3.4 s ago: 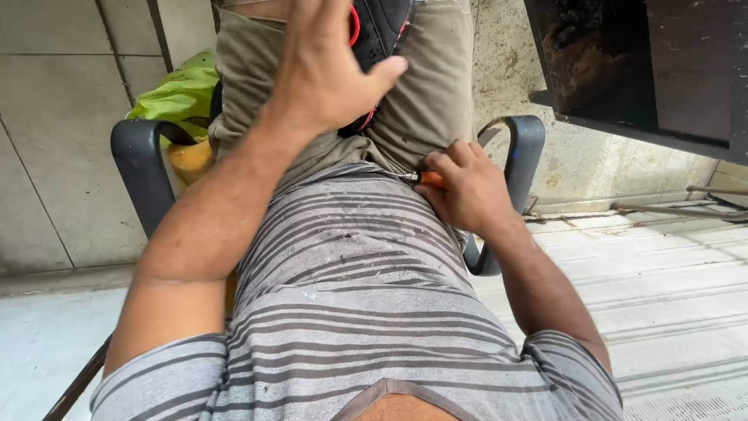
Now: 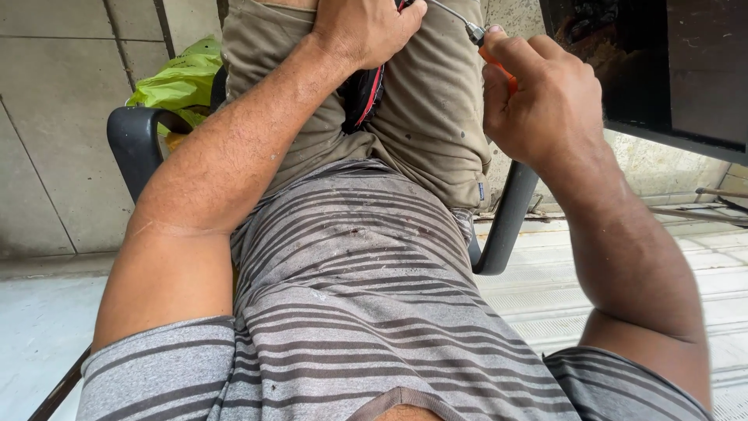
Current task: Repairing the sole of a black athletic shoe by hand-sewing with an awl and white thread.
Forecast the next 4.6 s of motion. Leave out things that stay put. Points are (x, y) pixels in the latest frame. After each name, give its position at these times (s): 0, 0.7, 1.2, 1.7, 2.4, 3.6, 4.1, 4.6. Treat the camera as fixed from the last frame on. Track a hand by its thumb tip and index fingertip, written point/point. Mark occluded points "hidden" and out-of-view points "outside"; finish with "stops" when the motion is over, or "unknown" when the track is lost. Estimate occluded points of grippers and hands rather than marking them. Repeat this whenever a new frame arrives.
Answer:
black athletic shoe with red trim: hidden hidden hidden (382, 32) (362, 37) outside stops
orange-handled awl: (496, 61) (483, 39) (487, 51) (485, 52) (482, 100) (472, 25) (462, 30) (458, 26)
right hand: (493, 72)/(484, 41) (489, 53)/(479, 22) (483, 56)/(477, 33) (483, 58)/(478, 34) (486, 120)/(474, 90) (478, 31)/(452, 12) (464, 50)/(446, 18) (460, 41)/(441, 9)

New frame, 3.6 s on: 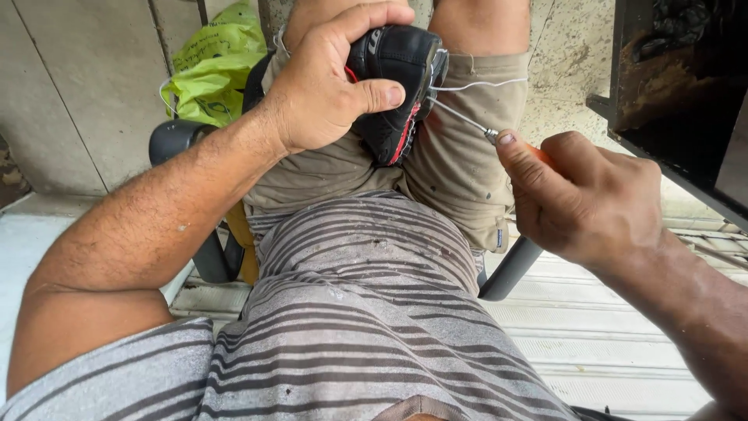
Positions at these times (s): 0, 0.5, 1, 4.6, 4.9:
black athletic shoe with red trim: (395, 84) (393, 80) (396, 78) (434, 128) (429, 117)
orange-handled awl: (520, 149) (509, 145) (507, 141) (572, 151) (596, 149)
white thread: (477, 84) (477, 84) (477, 84) (496, 65) (516, 52)
left hand: (402, 94)/(408, 19) (400, 96)/(407, 24) (402, 92)/(412, 19) (457, 124)/(428, 66) (457, 119)/(423, 79)
right hand: (526, 150)/(503, 137) (507, 163)/(496, 131) (505, 150)/(492, 125) (460, 83)/(531, 113) (478, 82)/(567, 111)

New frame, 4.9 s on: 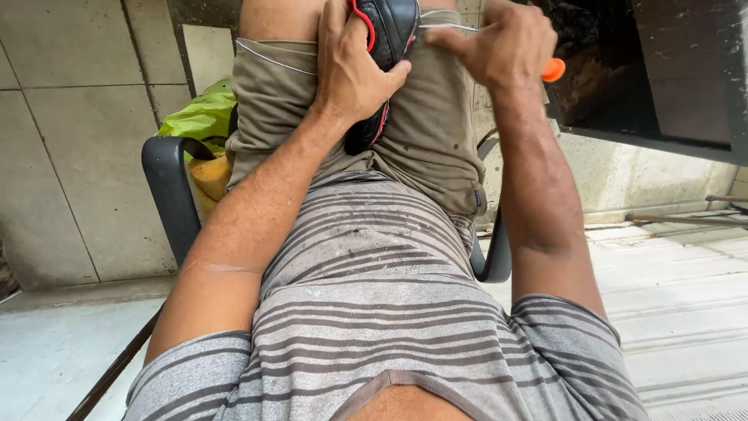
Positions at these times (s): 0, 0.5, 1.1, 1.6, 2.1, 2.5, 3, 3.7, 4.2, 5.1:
black athletic shoe with red trim: (381, 56) (372, 73) (378, 85) (370, 94) (376, 65) (363, 71) (359, 77) (357, 84) (366, 73) (361, 108)
orange-handled awl: (526, 61) (415, 178) (415, 178) (415, 178) (415, 178) (415, 178) (415, 178) (415, 178) (408, 175) (459, 135)
white thread: (444, 26) (440, 29) (427, 29) (413, 58) (414, 21) (448, 31) (399, 31) (306, 113) (435, 66) (435, 66)
left hand: (407, 65)/(369, 30) (351, 107)/(328, 35) (417, 55)/outside (411, 48)/(379, 0) (404, 83)/outside (101, 34)/(61, 7) (325, 75)/(308, 6) (291, 131)/(283, 163) (382, 69)/(352, 31) (373, 60)/(368, 52)
right hand: (418, 43)/(495, 47) (403, 141)/(416, 109) (464, 33)/(474, 27) (427, 136)/(424, 101) (414, 49)/(441, 8) (593, 58)/(588, 86) (364, 57)/(408, 45) (361, 53)/(430, 56) (410, 186)/(422, 167) (449, 151)/(456, 124)

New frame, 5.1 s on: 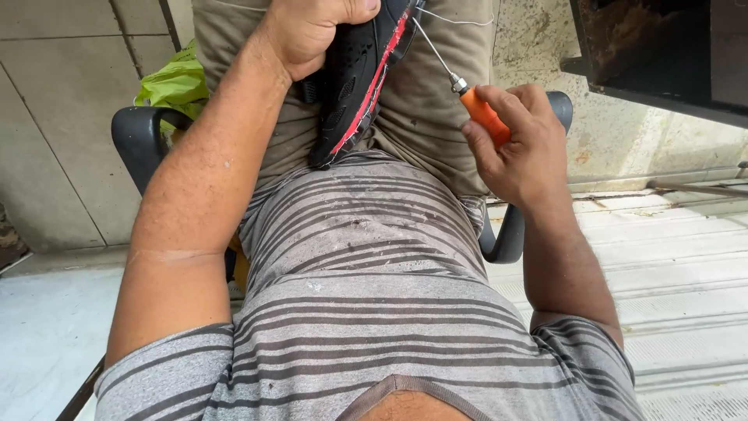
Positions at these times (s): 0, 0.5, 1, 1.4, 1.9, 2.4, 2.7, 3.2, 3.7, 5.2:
orange-handled awl: (479, 109) (498, 124) (485, 113) (483, 108) (488, 103) (489, 103) (488, 103) (482, 106) (477, 101) (474, 84)
left hand: (377, 8)/outside (395, 5)/(350, 10) outside outside (379, 5)/outside (384, 9)/(371, 9) (383, 9)/(370, 9) (381, 9)/(368, 10) (383, 9)/(371, 20) (379, 2)/(361, 9)
right hand: (466, 127)/(476, 94) (479, 139)/(496, 112) (471, 125)/(483, 105) (478, 116)/(485, 97) (484, 113)/(489, 85) (492, 113)/(487, 84) (493, 114)/(485, 82) (485, 119)/(480, 94) (475, 112)/(474, 81) (461, 90)/(455, 61)

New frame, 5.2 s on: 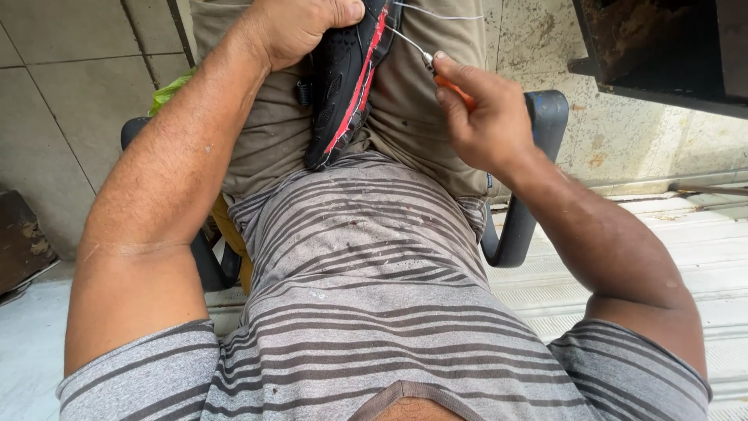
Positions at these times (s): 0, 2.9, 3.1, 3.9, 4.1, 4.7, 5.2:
black athletic shoe with red trim: (347, 76) hidden (345, 102) (338, 71) (343, 83) (331, 70) (342, 82)
orange-handled awl: (450, 84) hidden hidden hidden (379, 167) stops
white thread: (442, 15) (442, 15) (442, 15) (442, 15) (442, 15) (370, 17) (357, 29)

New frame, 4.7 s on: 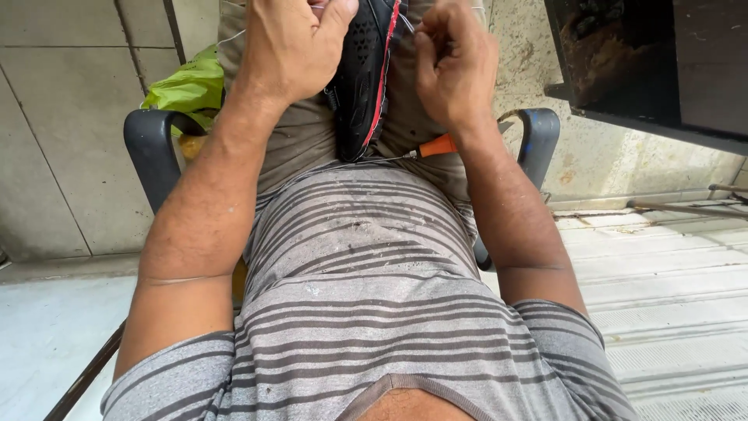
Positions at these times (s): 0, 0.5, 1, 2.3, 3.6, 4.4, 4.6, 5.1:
black athletic shoe with red trim: (365, 68) (364, 82) (361, 75) (372, 73) (372, 73) (389, 84) stops
orange-handled awl: (438, 146) (438, 146) (438, 146) (438, 146) (447, 161) (497, 130) (489, 130) (496, 109)
white thread: (406, 21) (406, 29) (403, 7) (468, 54) stops
left hand: outside/(309, 28) (388, 27)/(353, 34) (385, 30)/(362, 17) (329, 63)/(325, 2) (324, 35)/(315, 11) (394, 53)/(401, 25) (395, 54)/(401, 30) (404, 59)/(404, 35)
right hand: (424, 40)/(427, 35) (468, 52)/(490, 56) (434, 16)/(451, 16) (416, 73)/outside (435, 163)/(460, 134) (479, 144)/(480, 108) (473, 139)/(475, 106) (485, 116)/(474, 90)

